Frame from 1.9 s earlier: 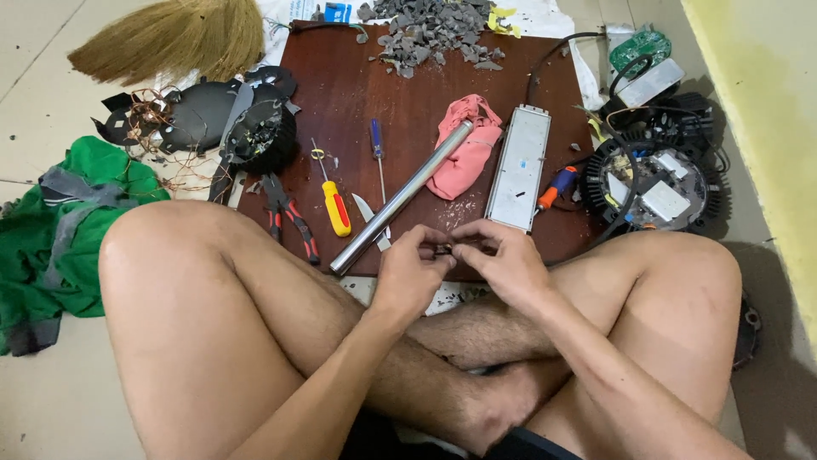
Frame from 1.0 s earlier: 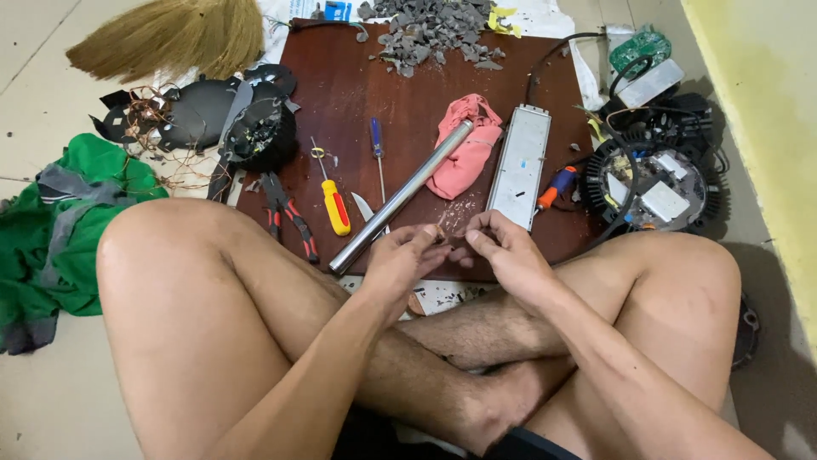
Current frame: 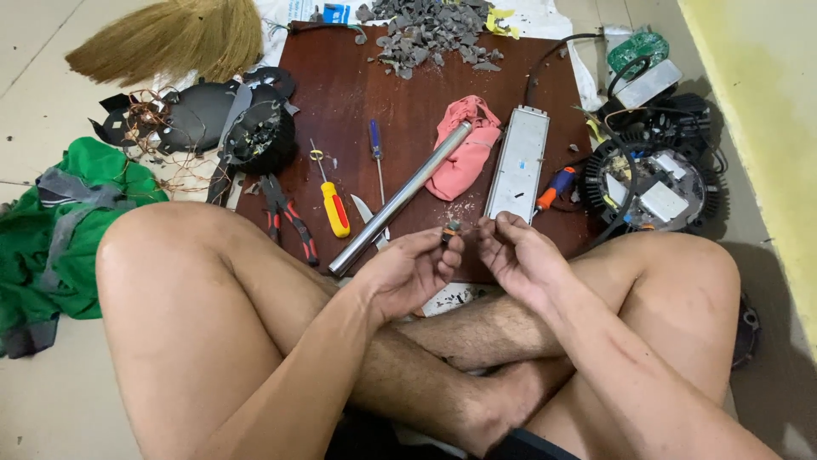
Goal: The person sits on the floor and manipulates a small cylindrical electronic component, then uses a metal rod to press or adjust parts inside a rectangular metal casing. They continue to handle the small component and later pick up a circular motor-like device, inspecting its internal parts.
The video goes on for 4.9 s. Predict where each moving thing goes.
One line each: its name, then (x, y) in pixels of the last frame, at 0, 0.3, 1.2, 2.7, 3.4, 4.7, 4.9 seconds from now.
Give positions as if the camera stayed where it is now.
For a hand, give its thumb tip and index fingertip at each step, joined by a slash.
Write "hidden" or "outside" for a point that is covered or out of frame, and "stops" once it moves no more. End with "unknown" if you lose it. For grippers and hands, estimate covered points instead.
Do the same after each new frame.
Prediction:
small dark coil component: (451, 234) (469, 284) (425, 238) (444, 254) (439, 248) (411, 243) (413, 236)
thin copper wire strand: (470, 230) (477, 258) (454, 242) hidden hidden (441, 244) (444, 237)
left hand: (442, 233)/(457, 229) (462, 272)/(468, 281) (423, 231)/(421, 233) (438, 268)/(437, 266) (441, 257)/(443, 246) (407, 229)/(415, 241) (407, 223)/(417, 238)
right hand: (498, 216)/(500, 217) (500, 215)/(500, 217) (496, 204)/(501, 209) (451, 259)/(450, 257) (450, 249)/(452, 246) (463, 250)/(466, 245) (467, 242)/(466, 236)

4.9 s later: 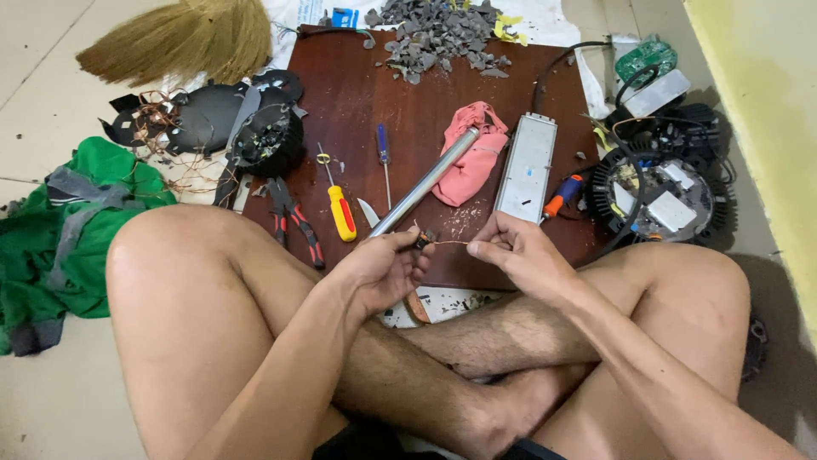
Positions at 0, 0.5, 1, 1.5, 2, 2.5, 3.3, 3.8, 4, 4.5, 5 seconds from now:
small dark coil component: (420, 241) (415, 218) (440, 243) (452, 257) (417, 238) (442, 229) (416, 223) (436, 232) (444, 229) (443, 240) hidden
thin copper wire strand: (452, 243) (453, 223) hidden hidden hidden (466, 229) (476, 233) (469, 235) (466, 236) stops
left hand: (415, 229)/(424, 243) (407, 216)/(422, 218) (434, 237)/(440, 251) (453, 261)/(448, 247) (408, 230)/(414, 238) (431, 224)/(434, 223) (405, 217)/(410, 223) (430, 226)/(433, 229) (397, 209)/(400, 208) (456, 249)/(427, 219) (450, 237)/(448, 226)
right hand: (474, 248)/(474, 243) (468, 230)/(471, 226) (445, 241)/(438, 231) (459, 238)/(472, 258) (451, 261)/(449, 258) (479, 235)/(476, 232) (508, 239)/(507, 236) (451, 237)/(441, 250) (473, 243)/(480, 266) (457, 231)/(462, 246) (476, 226)/(489, 245)

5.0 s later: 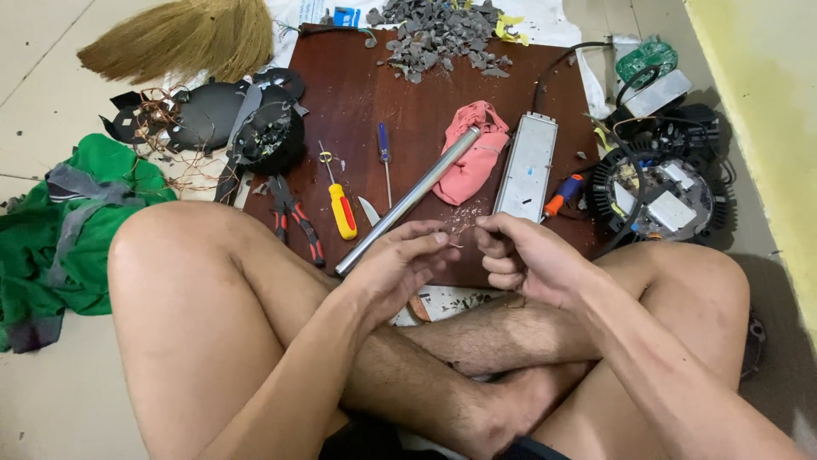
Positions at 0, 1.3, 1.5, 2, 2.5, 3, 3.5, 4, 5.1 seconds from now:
small dark coil component: hidden (450, 256) (441, 251) (420, 241) (407, 230) (457, 243) (428, 204) (422, 219) (413, 228)
thin copper wire strand: (462, 233) (485, 222) (478, 221) (549, 231) (551, 262) hidden hidden hidden (437, 237)
left hand: (450, 235)/(448, 224) (445, 236)/(444, 257) (436, 251)/(436, 259) (426, 247)/(425, 239) (401, 222)/(409, 231) (396, 210)/(407, 209) (413, 210)/(420, 216) (427, 224)/(417, 218) (409, 215)/(416, 233)
right hand: (476, 224)/(489, 243) (516, 197)/(519, 214) (516, 192)/(521, 206) (439, 247)/(445, 243) (433, 261)/(438, 272) (465, 233)/(477, 240) (465, 191)/(454, 201) (469, 201)/(474, 213) (450, 236)/(456, 258)

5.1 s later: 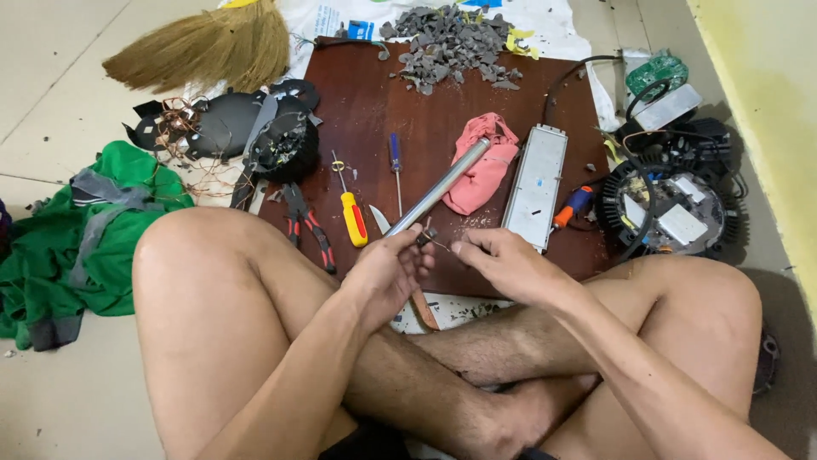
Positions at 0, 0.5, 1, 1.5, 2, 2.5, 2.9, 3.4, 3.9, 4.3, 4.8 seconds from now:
small dark coil component: (424, 238) (424, 254) (435, 228) (397, 239) (418, 230) hidden hidden hidden hidden hidden hidden
thin copper wire strand: (447, 247) (451, 238) (491, 215) (534, 191) (578, 226) (513, 240) (519, 269) (538, 212) (492, 224) (297, 108) (217, 106)
left hand: (420, 225)/(426, 242) (418, 239)/(420, 254) (425, 219)/(445, 225) (398, 229)/(412, 232) (422, 240)/(417, 219) (426, 245)/(419, 242) (333, 193)/(348, 206) (421, 196)/(410, 187) (448, 198)/(460, 211) (183, 6)/(203, 35) (356, 198)/(354, 189)
right hand: (460, 246)/(465, 268) (476, 226)/(474, 243) (512, 223)/(517, 242) (577, 187)/(566, 201) (588, 209)/(580, 219) (524, 254)/(558, 233) (546, 276)/(550, 267) (569, 178)/(550, 184) (510, 193)/(493, 197) (544, 221)/(540, 224) (495, 255)/(496, 228)

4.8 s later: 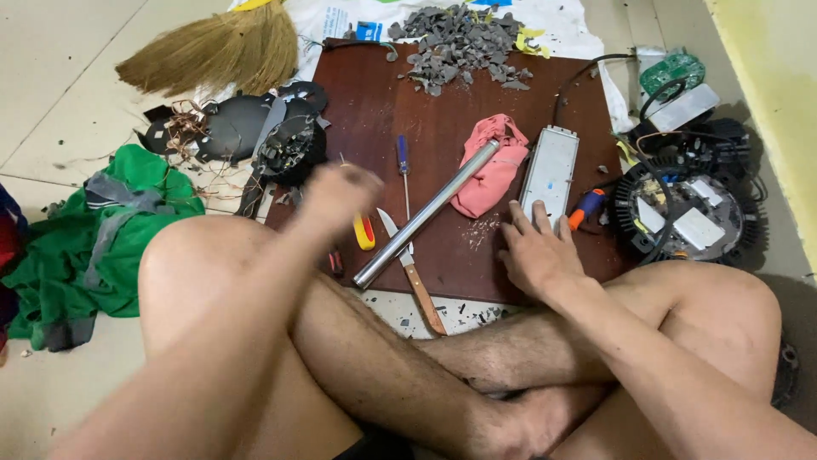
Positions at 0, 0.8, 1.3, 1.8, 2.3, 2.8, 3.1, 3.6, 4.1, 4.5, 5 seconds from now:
thin copper wire strand: (225, 107) (100, 103) stops
shiny metal rod: (426, 213) (399, 180) (383, 177) (398, 178) (402, 177) (407, 177) (409, 172) (402, 177) (392, 183) stops
pink cloth: (489, 167) (491, 152) (524, 161) stops
rectangular silver metal casing: (548, 187) (585, 184) stops
round black finned device with exposed circuitry: (687, 216) (687, 216) (687, 216) (687, 216) (689, 215) (692, 212) (715, 189) (699, 126) (523, 214) (503, 212) (502, 214)
thick black cable: (669, 212) (669, 212) (669, 212) (669, 212) (669, 212) outside outside (655, 247) (514, 291) (585, 270) (701, 229)
left hand: (364, 199)/(362, 189) (401, 214)/(380, 228) (373, 223)/(357, 216) (386, 233)/(365, 219) (392, 237)/(370, 226) (399, 245)/(378, 231) (409, 252)/(388, 240) (414, 248)/(398, 245) (416, 278)/(410, 262) (426, 279)/(416, 260) (427, 276)/(414, 270)
right hand: (505, 257)/(505, 230) (472, 236)/(467, 215) (592, 199)/(609, 191) (736, 248)/(751, 243) (707, 219)/(722, 234) (713, 204)/(704, 213) (734, 183)/(748, 199) (749, 131)/(724, 132) (557, 188)/(574, 205) (541, 213)/(569, 233) (722, 207)/(718, 200)

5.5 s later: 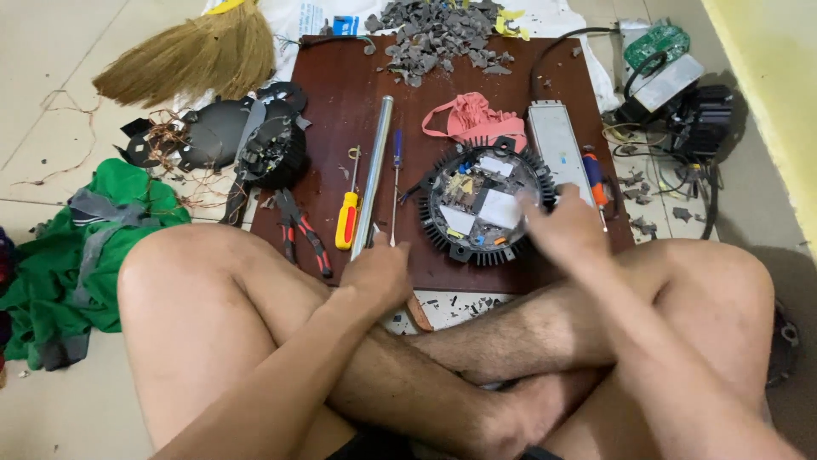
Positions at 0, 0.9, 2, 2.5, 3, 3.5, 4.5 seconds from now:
pink cloth: (479, 123) (479, 123) (479, 123) (473, 113) (559, 118) (640, 168) (640, 168)
round black finned device with exposed circuitry: (485, 202) (491, 202) (483, 200) (463, 209) (463, 209) (463, 209) (464, 216)
blue-handled screwdriver: (397, 167) (397, 167) (400, 198) (392, 191) (395, 193) (396, 205) (425, 223)
left hand: (405, 279)/(402, 255) (382, 222)/(381, 224) (415, 237)/(419, 261) (411, 234)/(418, 258) (420, 244)/(423, 265) (448, 257)/(448, 266) (405, 248)/(411, 242)
right hand: (523, 196)/(564, 193) (513, 211)/(559, 191) (534, 180)/(553, 181) (491, 118)/(488, 157) (574, 95)/(607, 90) (481, 204)/(492, 212) (495, 186)/(526, 177)

